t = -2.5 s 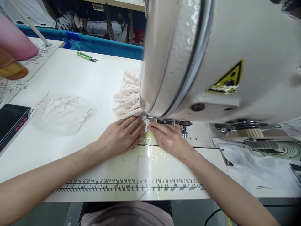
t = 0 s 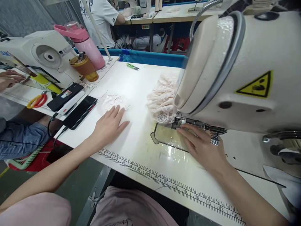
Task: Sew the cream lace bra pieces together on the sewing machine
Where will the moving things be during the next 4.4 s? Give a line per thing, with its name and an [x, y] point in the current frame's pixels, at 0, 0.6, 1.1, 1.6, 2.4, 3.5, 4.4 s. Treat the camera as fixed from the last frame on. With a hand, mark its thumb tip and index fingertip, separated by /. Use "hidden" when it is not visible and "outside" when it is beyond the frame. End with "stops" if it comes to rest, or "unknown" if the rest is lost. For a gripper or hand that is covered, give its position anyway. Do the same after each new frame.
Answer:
flat sheer cream lace piece: [113, 106] [169, 153] [165, 148] [164, 145] [166, 142] [169, 129] [168, 134]
left hand: [128, 122]/[125, 108] [171, 158]/[176, 141] [174, 141]/[178, 127] [175, 136]/[176, 125] [172, 140]/[178, 130] [165, 125]/[166, 132] [169, 132]/[178, 128]
right hand: [186, 134]/[179, 130] [188, 139]/[175, 138] [189, 137]/[179, 133] [184, 137]/[175, 130] [188, 135]/[180, 132] [182, 136]/[176, 130] [185, 134]/[178, 134]

